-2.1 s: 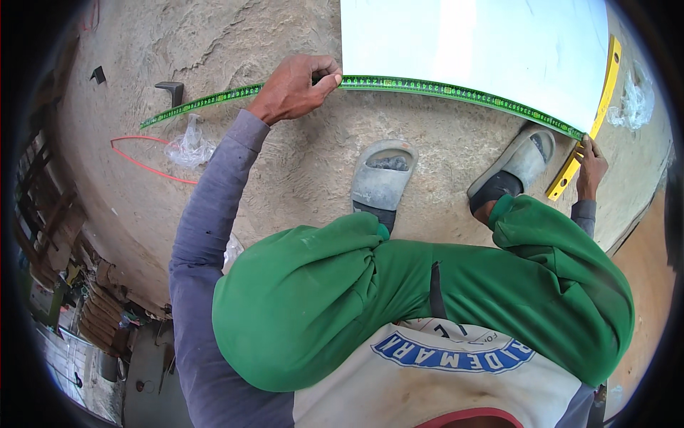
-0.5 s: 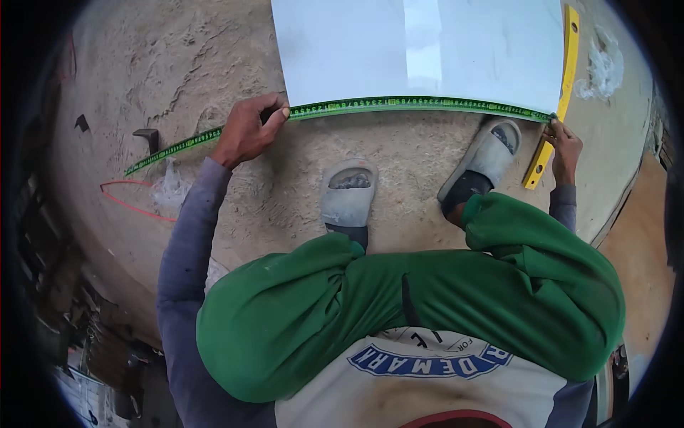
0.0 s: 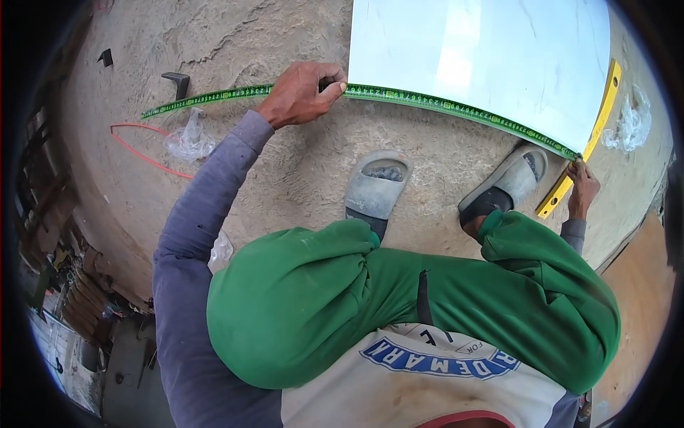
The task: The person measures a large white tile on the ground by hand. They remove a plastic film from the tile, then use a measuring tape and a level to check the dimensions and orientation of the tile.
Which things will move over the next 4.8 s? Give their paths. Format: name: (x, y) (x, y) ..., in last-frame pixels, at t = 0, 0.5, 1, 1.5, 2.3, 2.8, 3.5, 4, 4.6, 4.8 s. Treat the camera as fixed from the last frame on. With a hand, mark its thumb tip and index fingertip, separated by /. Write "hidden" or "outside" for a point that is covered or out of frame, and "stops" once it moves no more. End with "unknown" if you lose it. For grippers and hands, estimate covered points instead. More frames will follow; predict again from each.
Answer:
green measuring tape: (372, 92) (369, 92) (368, 92) (367, 93) (365, 93) (402, 31) hidden hidden hidden hidden
left hand: (339, 84)/(336, 86) (338, 86)/(333, 88) (337, 85)/(336, 85) (336, 87)/(331, 88) (334, 85)/(329, 87) (289, 38)/(287, 44) unknown
right hand: (579, 157)/(576, 158) (578, 159)/(573, 160) (577, 158)/(575, 158) (577, 157)/(573, 157) (575, 156)/(573, 156) (601, 143)/(594, 142) (608, 93)/(598, 93) (640, 99)/(634, 95) (626, 80)/(620, 82) (616, 71)/(610, 76)

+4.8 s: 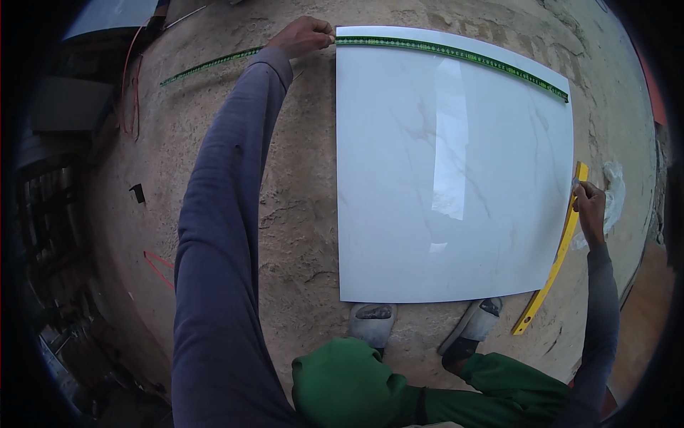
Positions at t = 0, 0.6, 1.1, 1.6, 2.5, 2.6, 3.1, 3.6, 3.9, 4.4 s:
left hand: (332, 40)/(333, 40) (327, 41)/(325, 43) (314, 41)/(309, 43) (319, 40)/(312, 42) (331, 40)/(331, 42) (334, 41)/(333, 41) (333, 40)/(332, 39) (332, 40)/(333, 40) (333, 39)/(332, 39) (339, 39)/(337, 41)
right hand: (579, 183)/(574, 189) (570, 163)/(566, 170) (578, 119)/(574, 123) (565, 88)/(566, 99) (571, 91)/(572, 103) (572, 92)/(573, 104) (570, 92)/(571, 103) (572, 93)/(571, 105) stops

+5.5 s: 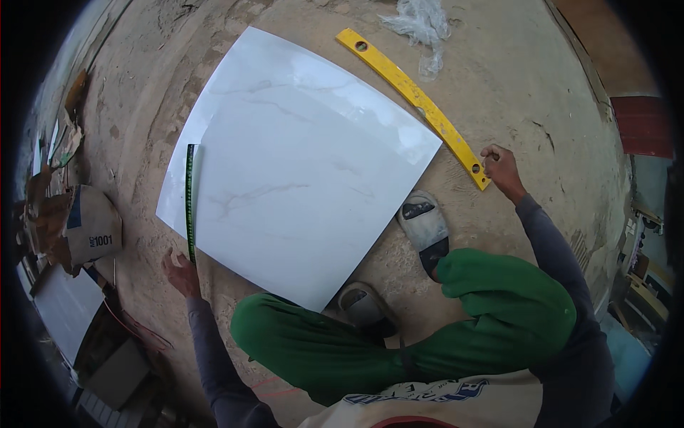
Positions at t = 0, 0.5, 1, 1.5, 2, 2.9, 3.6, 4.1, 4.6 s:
yellow spirit level: (422, 104) (422, 104) (427, 106) (376, 104) (331, 123) (329, 121) (324, 120) (322, 95) (322, 87)
left hand: (178, 254)/(170, 248) (285, 35)/(256, 26) (278, 107)/(254, 86) (299, 57)/(253, 53) (289, 74)/(248, 61) (290, 65)/(251, 52) (290, 65)/(251, 50) (290, 77)/(252, 61) (298, 75)/(257, 59)
right hand: (485, 161)/(483, 162) (497, 175)/(495, 174) (475, 187)/(485, 177) (434, 191)/(447, 177) (421, 184)/(436, 163) (420, 176)/(434, 161) (420, 182)/(435, 158) (427, 190)/(440, 167) (430, 193)/(442, 171)

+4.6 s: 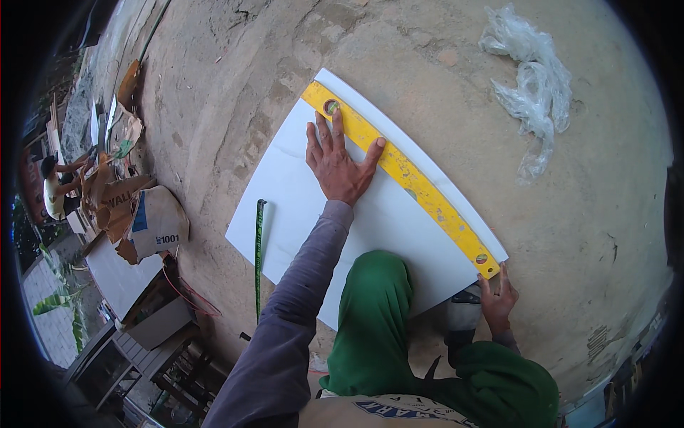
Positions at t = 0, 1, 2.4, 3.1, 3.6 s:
yellow spirit level: (406, 174) (422, 190) (413, 185) (408, 174) (409, 175)

